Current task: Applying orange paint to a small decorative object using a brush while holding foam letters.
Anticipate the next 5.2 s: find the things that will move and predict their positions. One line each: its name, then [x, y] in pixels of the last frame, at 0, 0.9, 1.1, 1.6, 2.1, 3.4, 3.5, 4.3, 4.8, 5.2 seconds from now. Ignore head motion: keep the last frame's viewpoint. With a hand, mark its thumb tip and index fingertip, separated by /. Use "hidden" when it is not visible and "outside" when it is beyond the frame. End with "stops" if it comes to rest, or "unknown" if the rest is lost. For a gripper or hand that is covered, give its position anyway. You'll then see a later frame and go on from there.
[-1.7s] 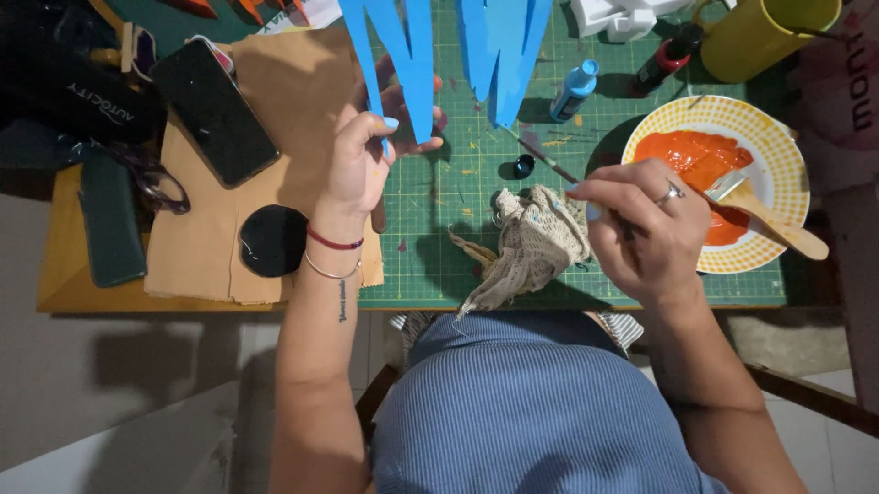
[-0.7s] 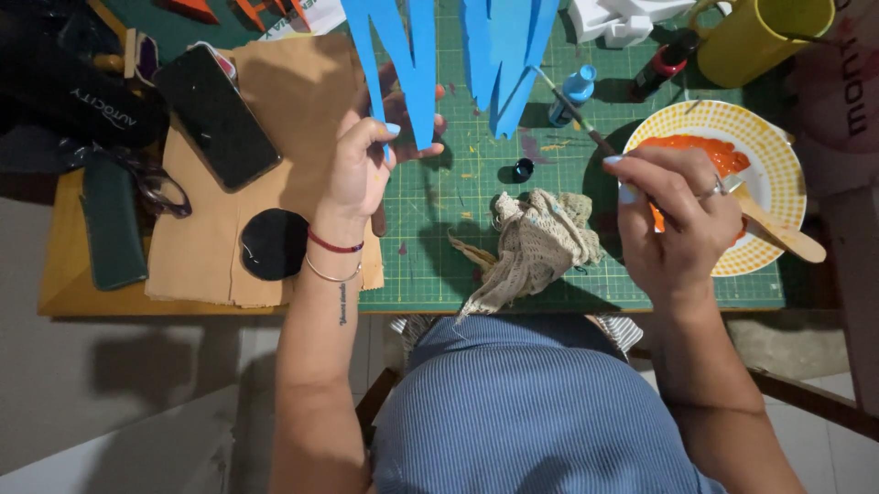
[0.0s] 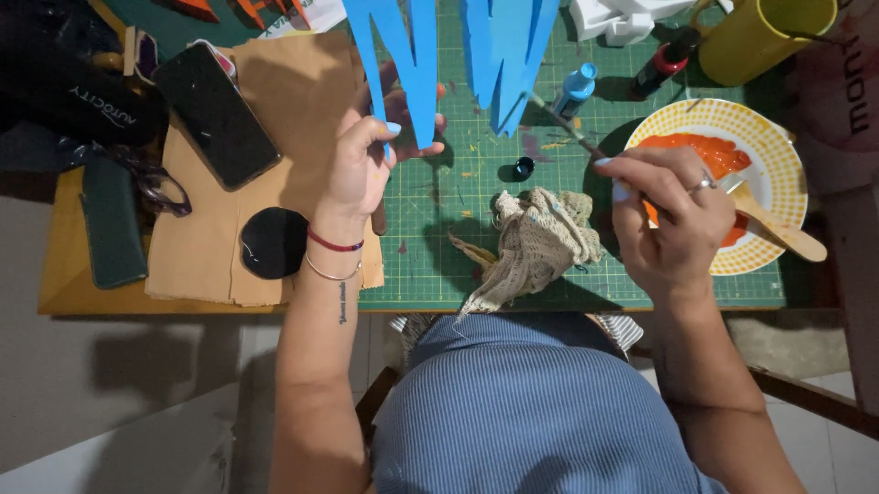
blue foam letters: [479, 47] [490, 45] [488, 47] [488, 49] [500, 50] [504, 45] stops
thin paintbrush: [591, 148] [653, 101] [678, 91] [646, 97] [658, 85] [639, 93] [625, 101] [637, 98] [659, 73] [652, 79]
left hand: [395, 126]/[402, 59] [401, 133]/[413, 69] [400, 130]/[411, 69] [401, 131]/[414, 72] [406, 137]/[422, 80] stops
right hand: [630, 175]/[607, 166] [692, 152]/[668, 131] [716, 116]/[687, 105] [681, 115]/[652, 110] [694, 142]/[673, 123] [672, 127]/[644, 113] [668, 147]/[641, 132] [680, 140]/[649, 129] [695, 128]/[670, 107] [698, 129]/[670, 108]

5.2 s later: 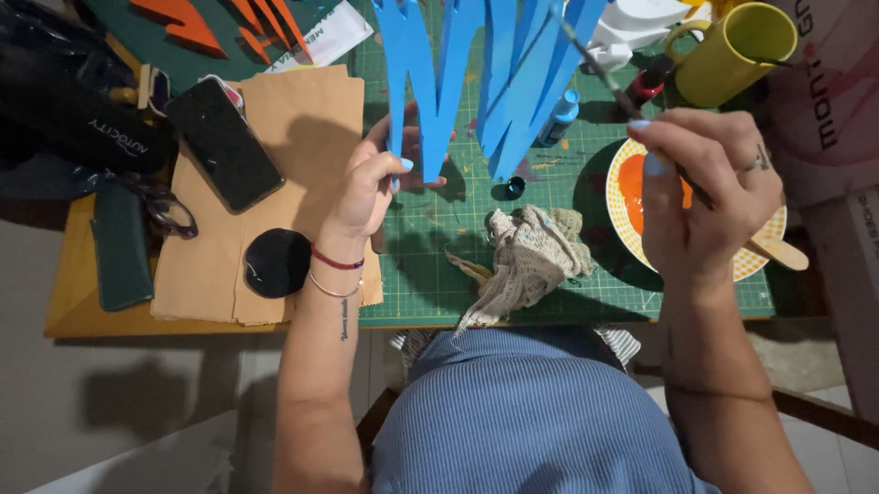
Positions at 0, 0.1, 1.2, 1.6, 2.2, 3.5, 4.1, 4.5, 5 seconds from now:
thin paintbrush: [624, 103] [635, 101] [647, 110] [651, 101] [629, 97] [638, 110] [634, 139] [610, 126] [600, 134]
right hand: [667, 146]/[641, 128] [671, 151]/[650, 130] [684, 167]/[660, 147] [678, 153]/[666, 132] [660, 149]/[645, 124] [680, 159]/[659, 145] [678, 171]/[650, 164] [650, 166]/[628, 151] [635, 166]/[614, 156]

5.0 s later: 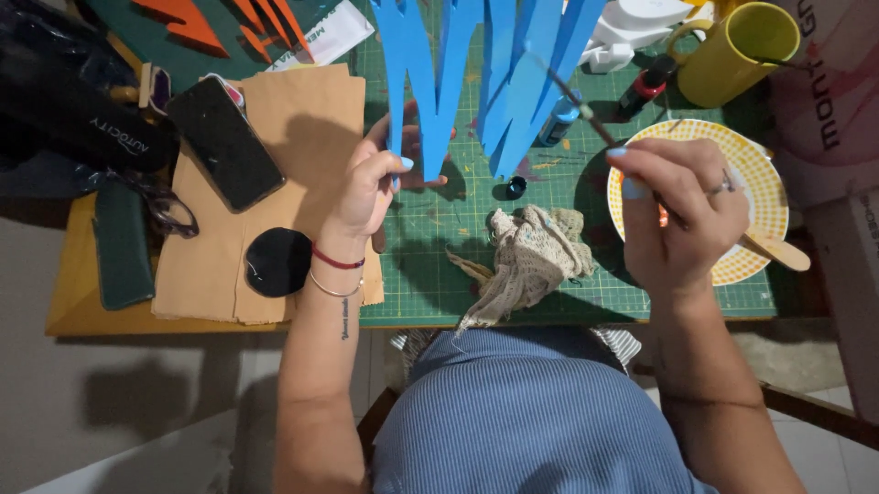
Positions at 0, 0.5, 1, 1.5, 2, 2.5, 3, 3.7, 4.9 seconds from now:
thin paintbrush: [603, 133] [603, 149] [589, 153] [588, 158] [602, 156] [607, 149] [587, 140] [560, 152] [626, 125]
right hand: [638, 166]/[617, 156] [646, 180]/[625, 180] [627, 190]/[606, 177] [629, 190]/[604, 181] [645, 202]/[623, 186] [649, 204]/[630, 186] [622, 191]/[608, 171] [595, 188]/[574, 177] [655, 137]/[634, 134]

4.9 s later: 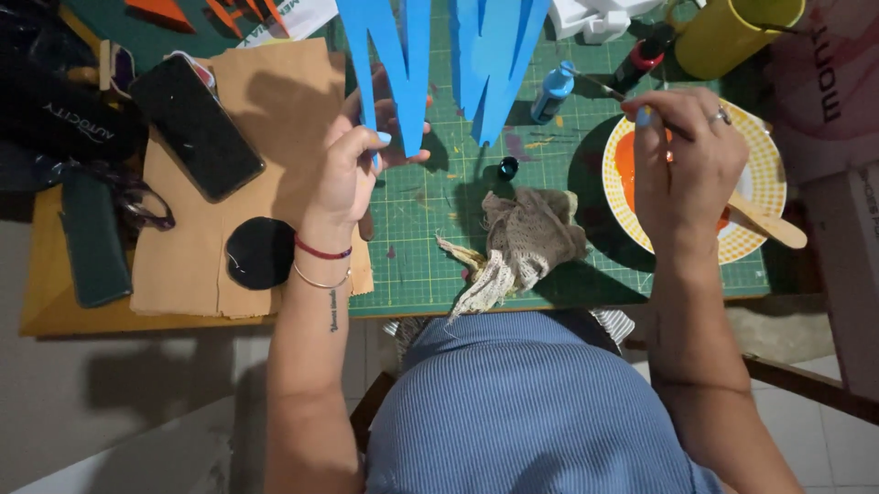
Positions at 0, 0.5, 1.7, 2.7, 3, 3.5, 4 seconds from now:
thin paintbrush: [622, 99] [638, 103] [549, 132] [548, 157] [533, 170] [542, 169] [548, 146]
right hand: [653, 112]/[631, 109] [687, 132]/[657, 126] [585, 168]/[566, 157] [592, 186]/[566, 181] [565, 188]/[545, 188] [580, 188]/[558, 188] [585, 171]/[561, 165]

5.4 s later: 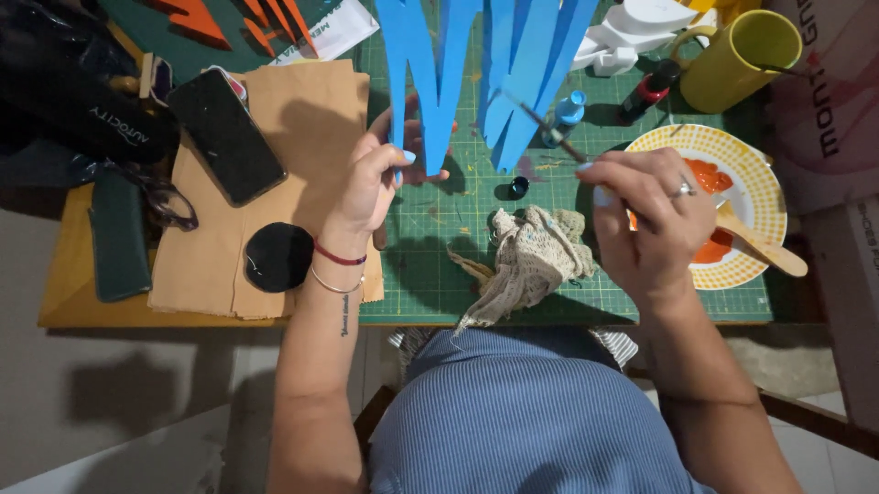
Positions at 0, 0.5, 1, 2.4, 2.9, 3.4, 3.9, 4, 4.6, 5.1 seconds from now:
thin paintbrush: [573, 152] [562, 171] [567, 152] [653, 137] [636, 122] [604, 147] [577, 143] [581, 131] [571, 159] [572, 158]
right hand: [609, 178]/[588, 171] [604, 187]/[579, 189] [608, 178]/[583, 174] [705, 164]/[670, 163] [665, 133]/[640, 133] [648, 182]/[622, 180] [619, 179]/[596, 169] [617, 168]/[598, 156] [608, 181]/[580, 178] [611, 188]/[582, 177]

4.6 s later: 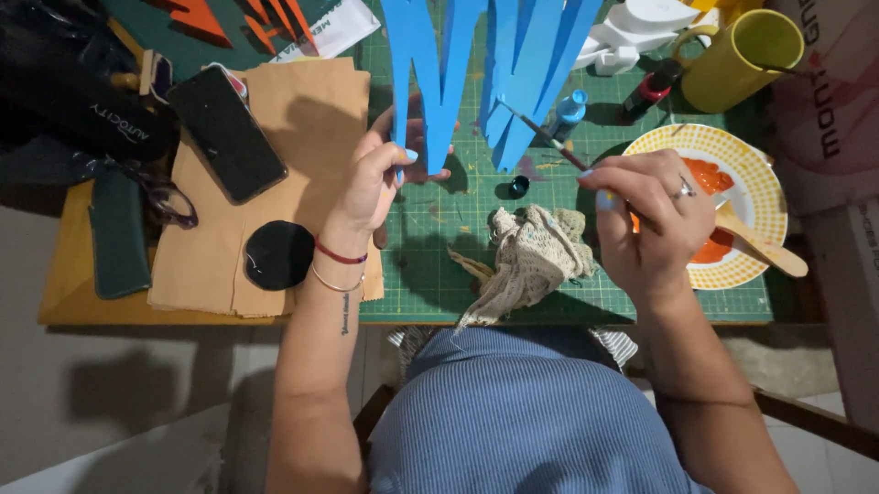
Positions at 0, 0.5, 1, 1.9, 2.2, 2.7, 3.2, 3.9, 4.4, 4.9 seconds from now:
thin paintbrush: [573, 159] [574, 159] [570, 161] [589, 153] [601, 127] [609, 118] [639, 98] [619, 104] [611, 130] [608, 129]
left hand: [414, 157]/[422, 98] [413, 159]/[421, 98] [413, 158]/[422, 96] [411, 155]/[425, 97] [418, 157]/[435, 107] stops
right hand: [610, 181]/[581, 178] [613, 189]/[584, 178] [606, 191]/[581, 182] [638, 181]/[606, 173] [642, 156]/[617, 149] [643, 157]/[620, 143] [679, 152]/[651, 131] [660, 146]/[634, 132] [662, 153]/[630, 156] [650, 162]/[623, 154]

